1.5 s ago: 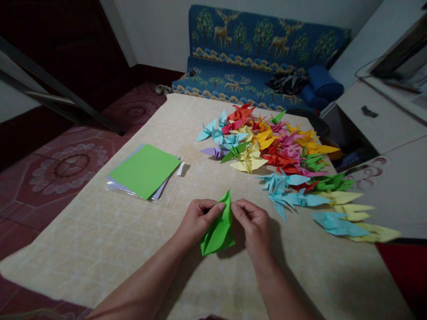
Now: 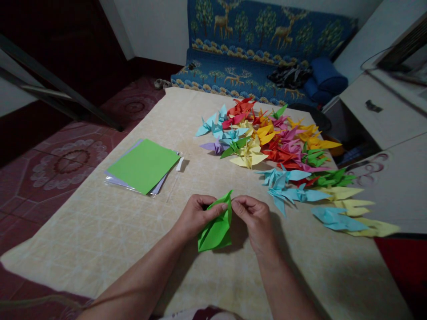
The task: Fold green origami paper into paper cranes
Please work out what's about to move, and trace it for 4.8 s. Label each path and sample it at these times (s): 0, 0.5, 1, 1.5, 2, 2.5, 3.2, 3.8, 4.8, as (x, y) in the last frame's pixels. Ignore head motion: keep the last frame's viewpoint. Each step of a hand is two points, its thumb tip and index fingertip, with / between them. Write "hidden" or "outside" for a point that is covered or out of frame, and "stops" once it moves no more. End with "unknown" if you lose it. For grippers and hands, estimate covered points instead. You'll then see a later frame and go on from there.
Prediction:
partly folded green origami paper: (218, 225) (219, 225) (220, 226) (217, 228) (220, 229) (224, 227) (226, 227) (228, 233) (223, 210)
left hand: (231, 208)/(219, 220) (230, 205)/(220, 219) (232, 213)/(228, 218) (233, 215)/(229, 221) (234, 215)/(229, 221) (230, 210)/(217, 223) (229, 213)/(218, 225) (236, 218)/(221, 227) (225, 199)/(223, 208)
right hand: (231, 202)/(230, 207) (231, 200)/(230, 206) (235, 203)/(234, 208) (233, 202)/(229, 204) (234, 200)/(231, 204) (234, 203)/(232, 201) (238, 201)/(236, 204) (242, 199)/(242, 192) (235, 199)/(237, 203)

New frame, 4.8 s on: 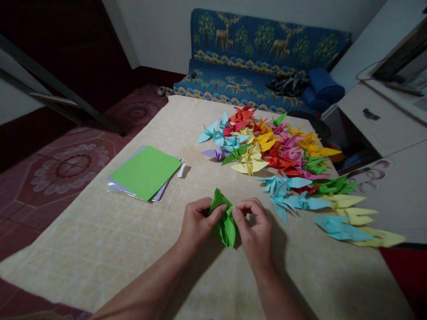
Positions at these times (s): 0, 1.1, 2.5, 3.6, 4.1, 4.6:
partly folded green origami paper: (224, 219) (217, 209) (221, 222) (221, 233) (221, 236) (224, 218)
left hand: (227, 207)/(224, 216) (221, 200)/(218, 201) (225, 208)/(225, 210) (232, 227)/(225, 231) (230, 230)/(225, 234) (228, 209)/(222, 214)
right hand: (237, 207)/(238, 212) (224, 215)/(228, 212) (228, 213)/(233, 221) (228, 211)/(231, 218) (219, 217)/(227, 211) (245, 204)/(243, 208)

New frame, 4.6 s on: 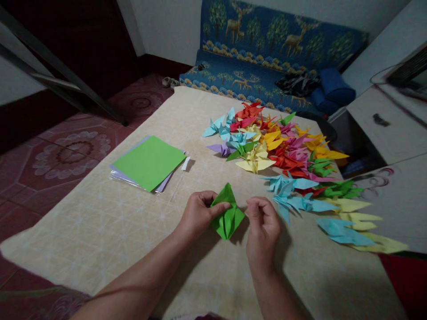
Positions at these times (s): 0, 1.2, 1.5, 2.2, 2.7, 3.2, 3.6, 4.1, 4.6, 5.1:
partly folded green origami paper: (228, 213) (222, 199) (220, 195) (223, 196) (222, 197) (223, 203) (228, 206) (226, 207) (231, 205) (238, 199)
left hand: (232, 205)/(225, 209) (222, 193)/(217, 191) (220, 191)/(215, 189) (224, 194)/(215, 180) (225, 194)/(220, 195) (227, 193)/(220, 191) (228, 200)/(224, 198) (226, 195)/(218, 193) (219, 187)/(216, 189) (202, 177)/(208, 183)
right hand: (251, 201)/(247, 205) (230, 207)/(231, 217) (217, 209)/(227, 208) (223, 203)/(237, 189) (222, 204)/(228, 206) (227, 203)/(230, 209) (235, 204)/(237, 207) (231, 205)/(233, 211) (239, 202)/(237, 206) (251, 204)/(248, 201)

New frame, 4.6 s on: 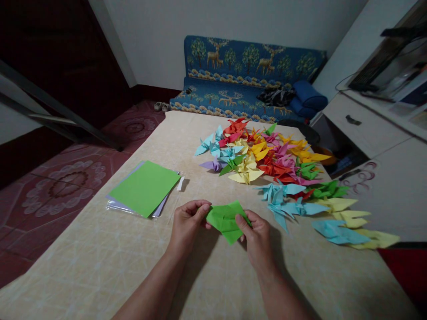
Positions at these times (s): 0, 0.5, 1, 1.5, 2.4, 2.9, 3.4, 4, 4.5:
partly folded green origami paper: (227, 220) (233, 213) (224, 213) (230, 220) (225, 227) (218, 234) (222, 232) (219, 227) (218, 226)
left hand: (213, 203)/(211, 206) (196, 197)/(203, 201) (222, 214)/(219, 213) (225, 216)/(219, 219) (222, 214)/(220, 212) (219, 217)/(217, 214) (215, 220)/(221, 219) (217, 248)/(218, 243) (213, 246)/(216, 245)
right hand: (235, 215)/(234, 220) (246, 217)/(242, 214) (243, 220)/(234, 218) (233, 218)/(241, 201) (236, 214)/(240, 208) (231, 222)/(234, 207) (232, 224)/(232, 220) (235, 239)/(230, 230) (233, 236)/(227, 232)

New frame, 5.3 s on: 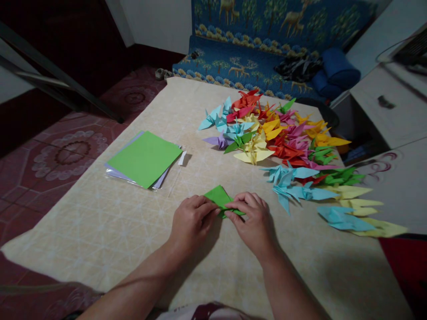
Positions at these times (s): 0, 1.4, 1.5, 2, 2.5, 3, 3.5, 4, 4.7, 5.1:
partly folded green origami paper: (220, 200) (220, 202) (220, 202) (221, 203) (219, 198) (212, 202) (210, 214) (214, 210) stops
left hand: (218, 211)/(218, 211) (210, 206)/(209, 209) (209, 206)/(208, 209) (204, 204)/(204, 203) (199, 194)/(194, 189) (215, 191)/(202, 181) (213, 205)/(213, 197) (203, 226)/(210, 223) (205, 219)/(208, 218) (205, 215)/(207, 216)
right hand: (228, 211)/(226, 208) (233, 208)/(232, 212) (233, 208)/(233, 212) (231, 211)/(233, 198) (224, 206)/(229, 210) (225, 209)/(230, 194) (227, 229)/(215, 217) (225, 223)/(218, 220) (225, 209)/(221, 212) (227, 208)/(226, 212)

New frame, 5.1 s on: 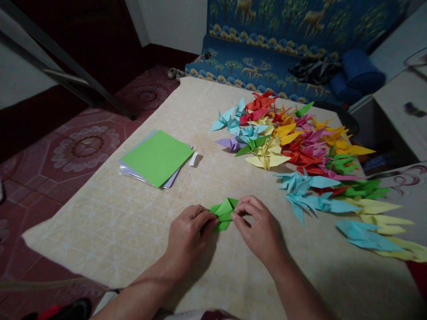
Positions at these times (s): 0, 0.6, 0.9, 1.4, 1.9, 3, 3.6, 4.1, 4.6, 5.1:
partly folded green origami paper: (223, 213) (225, 213) (224, 213) (224, 214) (222, 215) (251, 201) (249, 204) (254, 193) (257, 196) (246, 193)
left hand: (215, 219)/(216, 220) (214, 219)/(218, 215) (212, 220)/(218, 217) (211, 221)/(218, 219) (205, 222)/(208, 216) (260, 196)/(247, 198) (258, 201)/(248, 203) (255, 198)/(248, 205) (259, 203)/(250, 207) (250, 192)/(240, 200)
right hand: (237, 214)/(237, 218) (236, 212)/(235, 216) (236, 212)/(236, 215) (238, 211)/(238, 216) (234, 212)/(234, 197) (247, 185)/(248, 186) (254, 183)/(256, 195) (265, 182)/(261, 192) (270, 183)/(264, 195) (261, 185)/(259, 187)

